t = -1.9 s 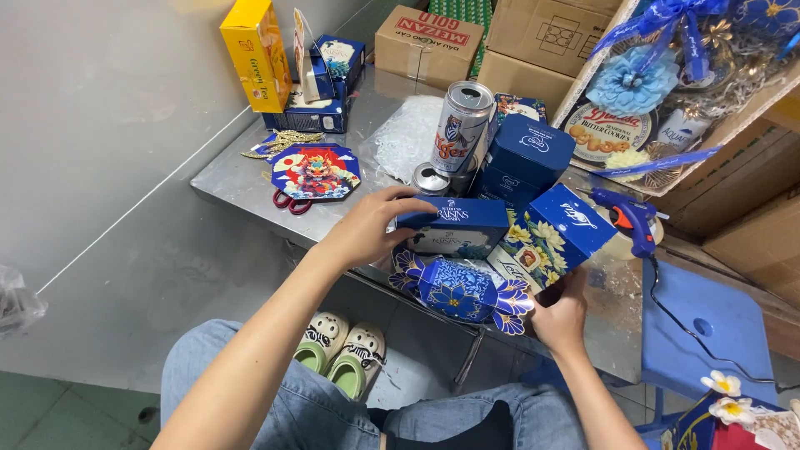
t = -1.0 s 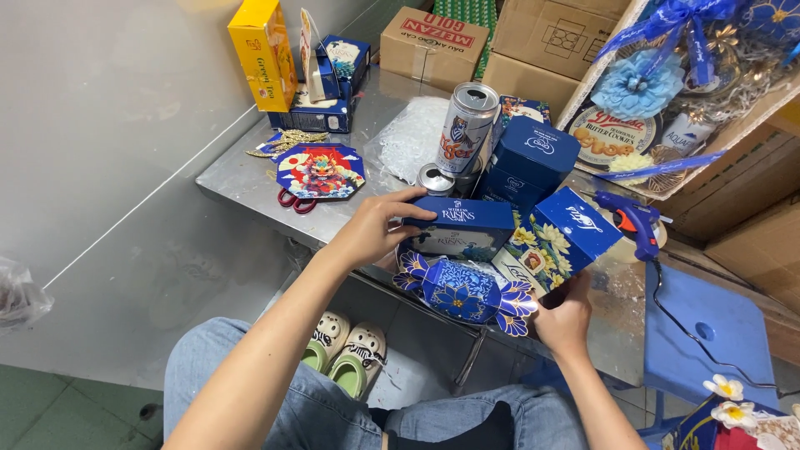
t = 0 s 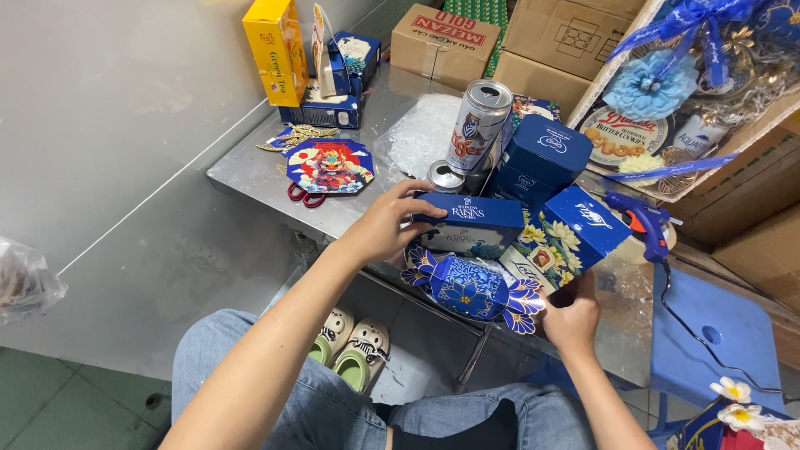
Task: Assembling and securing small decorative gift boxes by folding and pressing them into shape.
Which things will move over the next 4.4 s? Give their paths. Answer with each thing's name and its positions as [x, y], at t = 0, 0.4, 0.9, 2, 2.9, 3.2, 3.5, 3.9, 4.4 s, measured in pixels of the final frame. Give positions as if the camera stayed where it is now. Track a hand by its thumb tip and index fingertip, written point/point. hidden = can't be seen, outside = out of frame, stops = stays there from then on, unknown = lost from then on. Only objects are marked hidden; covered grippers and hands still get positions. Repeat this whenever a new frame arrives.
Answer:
blue raisins box with peacock design: [469, 224] [467, 223] [468, 224] [468, 224] [469, 222] [468, 223] [450, 200] [380, 209] [400, 279]
left hand: [427, 226]/[444, 213] [429, 226]/[443, 213] [430, 227]/[443, 216] [426, 242]/[446, 210] [425, 237]/[408, 183] [432, 240]/[424, 194] [416, 220]/[404, 175] [339, 245]/[312, 199] [363, 318]/[340, 262]
right hand: [533, 288]/[572, 259] [534, 288]/[570, 260] [536, 287]/[570, 263] [535, 287]/[571, 262] [550, 296]/[601, 253] [548, 299]/[604, 255] [551, 299]/[608, 259] [560, 303]/[611, 272] [399, 324]/[410, 297]

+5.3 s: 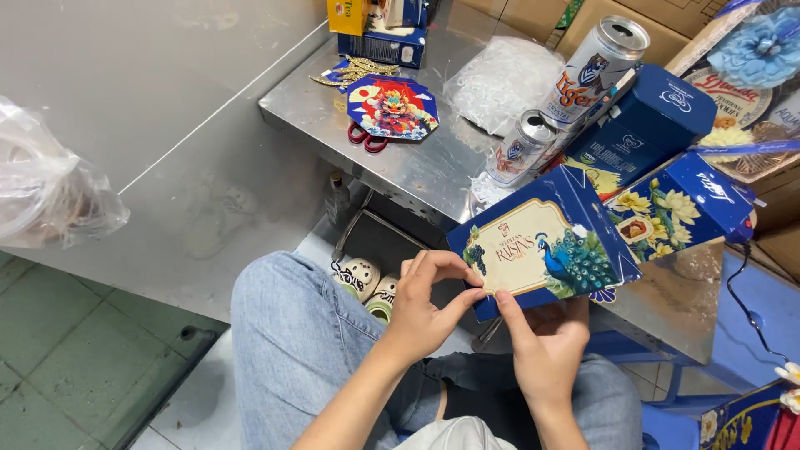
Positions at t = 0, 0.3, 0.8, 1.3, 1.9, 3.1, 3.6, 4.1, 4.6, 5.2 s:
blue raisins box with peacock design: [541, 243] [543, 244] [562, 245] [587, 249] [477, 299] [495, 338] [498, 338] [513, 347] [507, 351] [501, 353]
left hand: [482, 296]/[466, 270] [481, 298]/[463, 282] [490, 308]/[479, 308] [486, 309]/[467, 299] [456, 269]/[440, 226] [482, 299]/[477, 290] [486, 289]/[471, 293] [498, 287]/[492, 304] [481, 294]/[472, 290] [478, 291]/[460, 296]
right hand: [503, 301]/[548, 268] [505, 303]/[548, 270] [518, 305]/[565, 275] [558, 304]/[591, 275] [491, 340]/[506, 284] [504, 317]/[520, 287] [503, 304]/[519, 277] [505, 308]/[527, 281] [502, 305]/[520, 283] [509, 306]/[525, 286]

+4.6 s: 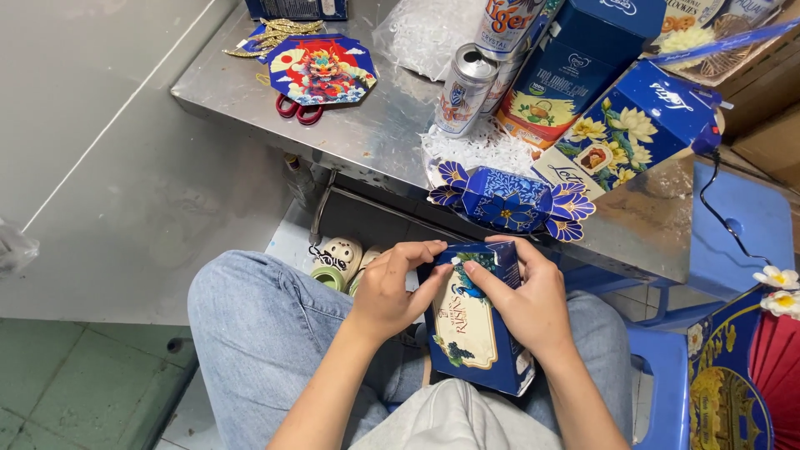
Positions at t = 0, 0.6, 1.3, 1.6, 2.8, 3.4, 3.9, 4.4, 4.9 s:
blue raisins box with peacock design: [476, 315] [471, 319] [462, 314] [461, 304] [495, 253] [477, 268] [455, 300] [454, 305] [451, 306]
left hand: [442, 262]/[429, 261] [438, 261]/[417, 270] [432, 257]/[411, 267] [434, 255]/[422, 275] [407, 263]/[407, 245] [448, 286]/[442, 230] [462, 298]/[445, 267] [462, 296]/[441, 263] [459, 297]/[438, 266]
right hand: [466, 270]/[483, 242] [473, 268]/[489, 244] [461, 270]/[484, 241] [457, 271]/[485, 236] [495, 289]/[530, 234] [502, 283]/[524, 231] [476, 276]/[479, 256] [470, 264]/[476, 256] [467, 269]/[472, 275]

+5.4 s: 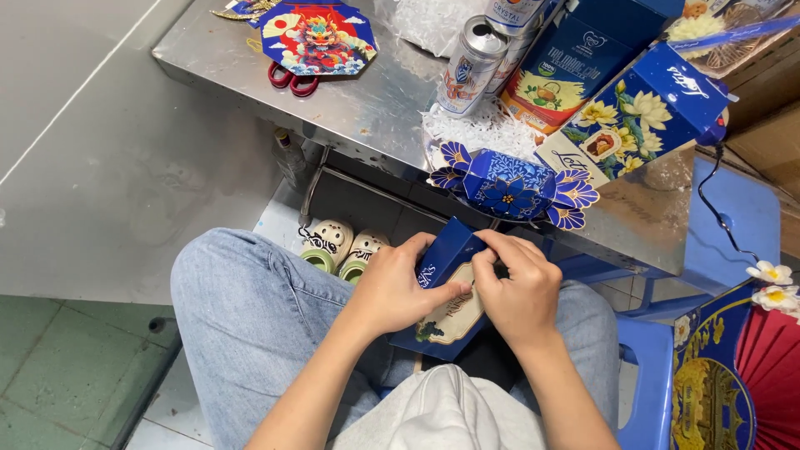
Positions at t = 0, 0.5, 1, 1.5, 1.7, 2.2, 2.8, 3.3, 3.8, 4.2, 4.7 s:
blue raisins box with peacock design: [448, 290] [452, 289] [457, 289] [465, 285] [461, 282] [454, 269] [461, 269] [465, 267] [472, 257] stops
left hand: [465, 289]/[437, 249] [469, 283]/[439, 245] [473, 285]/[445, 247] [471, 284]/[442, 245] [468, 280]/[439, 241] [468, 277]/[438, 235] [474, 276]/[442, 235] [476, 279]/[446, 233] [476, 276]/[444, 225] stops
right hand: [494, 248]/[477, 235] [489, 251]/[477, 232] [492, 251]/[480, 228] [523, 238]/[508, 227] [488, 242]/[497, 224] [488, 241]/[477, 223] [492, 241]/[480, 225] [498, 248]/[489, 213] [487, 243]/[509, 203] [498, 254]/[508, 211] [494, 243]/[515, 202]

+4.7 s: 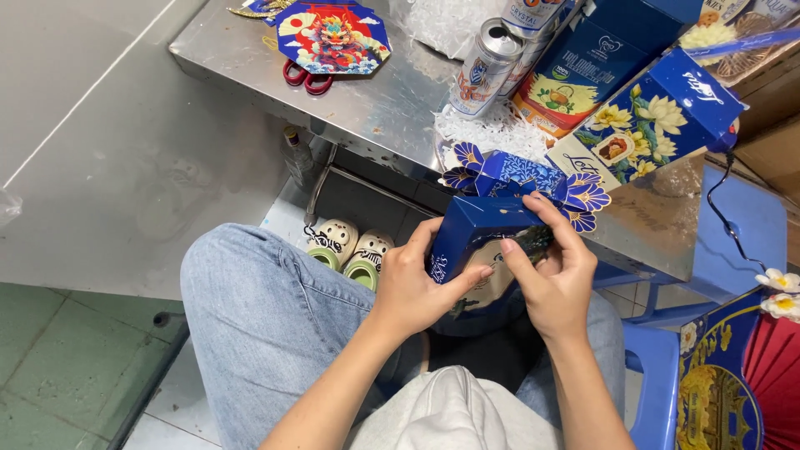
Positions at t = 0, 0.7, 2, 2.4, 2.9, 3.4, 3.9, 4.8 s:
blue raisins box with peacock design: [485, 256] [485, 258] [485, 259] [481, 255] [483, 255] [483, 249] [486, 249] [453, 240]
left hand: [487, 272]/[453, 224] [490, 273]/[455, 226] [489, 266]/[451, 222] [486, 267]/[446, 224] [488, 266]/[446, 220] [488, 270]/[448, 229] [488, 270]/[447, 226] [446, 239]/[419, 207]
right hand: [501, 242]/[523, 201] [509, 242]/[520, 207] [509, 233]/[515, 218] [501, 227]/[506, 228] [502, 229]/[508, 227] [497, 230]/[501, 233] [501, 229]/[507, 232] [536, 229]/[563, 244]

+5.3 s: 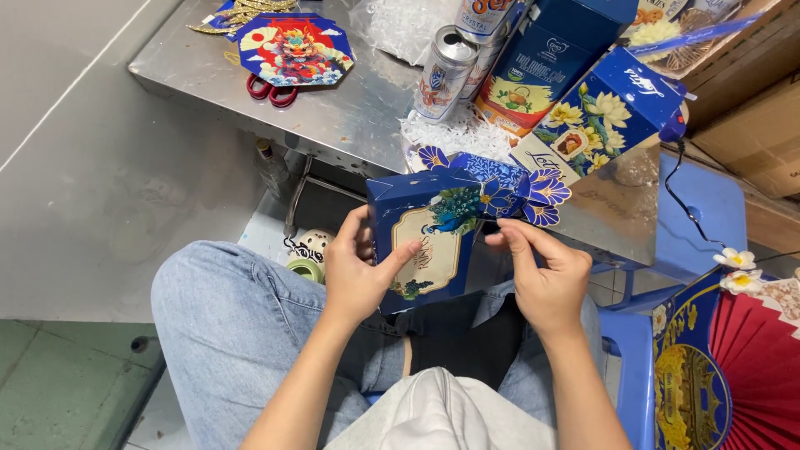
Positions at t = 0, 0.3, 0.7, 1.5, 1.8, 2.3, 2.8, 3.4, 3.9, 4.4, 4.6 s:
blue raisins box with peacock design: [424, 239] [443, 247] [447, 249] [453, 260] [450, 261] [450, 262] [450, 262] [446, 233] [431, 233] stops
left hand: [417, 244]/[385, 211] [441, 260]/[406, 216] [451, 269]/[416, 225] [457, 272]/[422, 229] [459, 274]/[426, 232] [456, 273]/[424, 232] [456, 274]/[422, 232] [419, 257]/[408, 221] [404, 252]/[399, 219] stops
right hand: [505, 228]/[497, 225] [473, 232]/[477, 224] [469, 231]/[468, 234] [470, 232]/[485, 211] [475, 241]/[470, 211] [473, 238]/[473, 215] [475, 236]/[474, 213] [551, 224]/[539, 217] [448, 260]/[475, 224] [455, 256]/[463, 235] [459, 256]/[472, 257]

